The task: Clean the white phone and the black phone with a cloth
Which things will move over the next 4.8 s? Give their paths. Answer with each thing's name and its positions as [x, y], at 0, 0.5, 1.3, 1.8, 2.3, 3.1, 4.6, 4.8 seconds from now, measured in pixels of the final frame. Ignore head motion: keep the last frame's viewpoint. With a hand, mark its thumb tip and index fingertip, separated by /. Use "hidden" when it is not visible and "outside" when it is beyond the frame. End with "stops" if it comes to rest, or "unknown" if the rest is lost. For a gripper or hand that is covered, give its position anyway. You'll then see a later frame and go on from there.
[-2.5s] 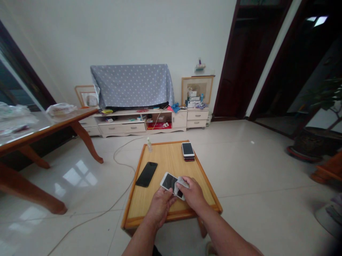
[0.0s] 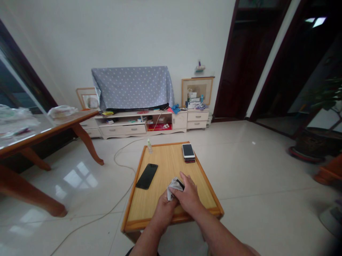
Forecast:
white phone: [178, 188] [173, 186] [175, 187] [175, 188] [170, 185] [176, 205] [171, 199] [171, 200]
small white cloth: [174, 187] [169, 193] [184, 181] [185, 180] [185, 183] [187, 194] [187, 191] [186, 191]
left hand: [181, 195]/[183, 186] [177, 195]/[178, 188] [178, 194]/[178, 183] [177, 192]/[178, 183] [170, 188]/[170, 181] [168, 222]/[164, 199] [171, 215]/[161, 201] [171, 214]/[161, 199]
right hand: [174, 187]/[182, 172] [168, 192]/[175, 176] [182, 178]/[179, 180] [182, 178]/[180, 181] [183, 181]/[181, 183] [185, 192]/[185, 196] [187, 194]/[185, 189] [187, 192]/[187, 188]

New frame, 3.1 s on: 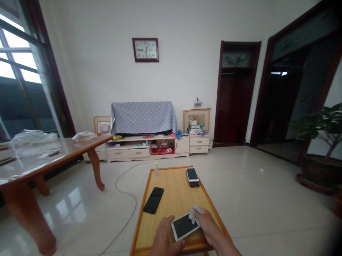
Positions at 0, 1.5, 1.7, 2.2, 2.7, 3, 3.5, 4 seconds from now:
white phone: [185, 225] [180, 220] stops
small white cloth: [194, 213] [195, 212] [194, 212] [186, 214] [185, 212] [177, 223] [174, 222] [179, 214]
left hand: [179, 243]/[174, 219] [180, 236]/[171, 222] [181, 236]/[170, 220] [178, 236]/[171, 220] [178, 234]/[172, 222] [175, 236]/[171, 221] stops
right hand: [192, 210]/[193, 216] [194, 214]/[193, 211] [194, 213]/[194, 209] [190, 218]/[187, 215] [184, 226]/[183, 215] [177, 237]/[173, 227] [175, 234]/[172, 224] [177, 226]/[174, 220]

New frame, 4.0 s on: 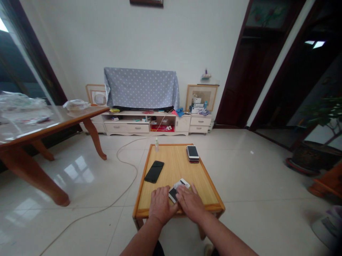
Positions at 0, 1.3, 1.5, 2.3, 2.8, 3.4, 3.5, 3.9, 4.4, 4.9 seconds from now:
small white cloth: [180, 186] [180, 185] [179, 188] [182, 183] [180, 180] [177, 181] [170, 189] [179, 178] [182, 184] [187, 182]
right hand: [178, 197]/[175, 191] [178, 194]/[174, 190] [180, 194]/[177, 196] [182, 185]/[181, 187] [181, 184]/[180, 185] [177, 181]/[178, 184] [173, 186]/[174, 188] [179, 180]/[180, 182] [183, 185]/[184, 187] [188, 181]/[189, 184]

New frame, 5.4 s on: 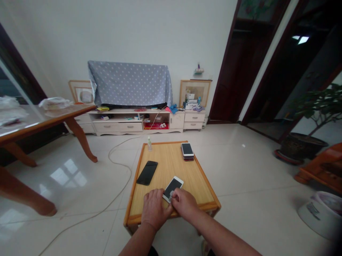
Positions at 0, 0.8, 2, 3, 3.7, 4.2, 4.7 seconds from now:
small white cloth: [172, 194] [180, 183] [171, 187] [165, 191] [168, 191] [171, 181] [171, 180]
right hand: [175, 197]/[175, 198] [181, 186]/[180, 186] [171, 200]/[167, 192] [163, 204]/[160, 198] [168, 202]/[164, 196] [168, 189]/[165, 186] [169, 186]/[166, 182]

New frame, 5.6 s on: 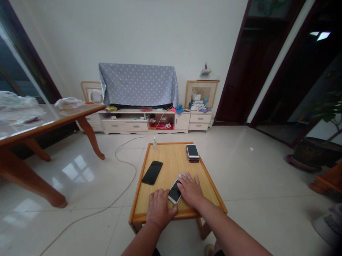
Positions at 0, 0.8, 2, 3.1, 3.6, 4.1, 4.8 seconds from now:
white phone: [177, 191] [176, 190] [176, 189] [180, 190] [183, 188] [188, 176] [198, 166]
small white cloth: [181, 176] [181, 181] [179, 184] [191, 182] [192, 183] [196, 180] [200, 176]
left hand: [175, 205]/[171, 193] [174, 205]/[169, 191] [174, 205]/[169, 191] [177, 205]/[173, 194] [182, 202]/[174, 189] [187, 183]/[184, 189] [194, 170]/[194, 174]
right hand: [180, 185]/[178, 180] [179, 193]/[176, 188] [179, 195]/[175, 189] [191, 189]/[186, 184] [193, 187]/[188, 187] [197, 179]/[193, 177] [201, 172]/[196, 169]

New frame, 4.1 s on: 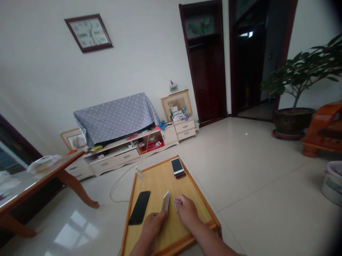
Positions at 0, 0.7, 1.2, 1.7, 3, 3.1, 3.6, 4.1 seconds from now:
white phone: [166, 203] [172, 190] [177, 176] [178, 177] [177, 165] stops
small white cloth: [177, 203] [177, 199] [181, 189] hidden [186, 188] [186, 188] [185, 188] [184, 190]
left hand: [166, 212]/[165, 221] [170, 193]/[172, 198] [179, 181]/[177, 186] [174, 182]/[174, 186] [176, 167]/[175, 168] [174, 166]/[174, 168] [176, 169]/[174, 169] [173, 172]/[172, 173]
right hand: [178, 202]/[174, 201] [176, 194]/[173, 191] [181, 178]/[178, 184] unknown

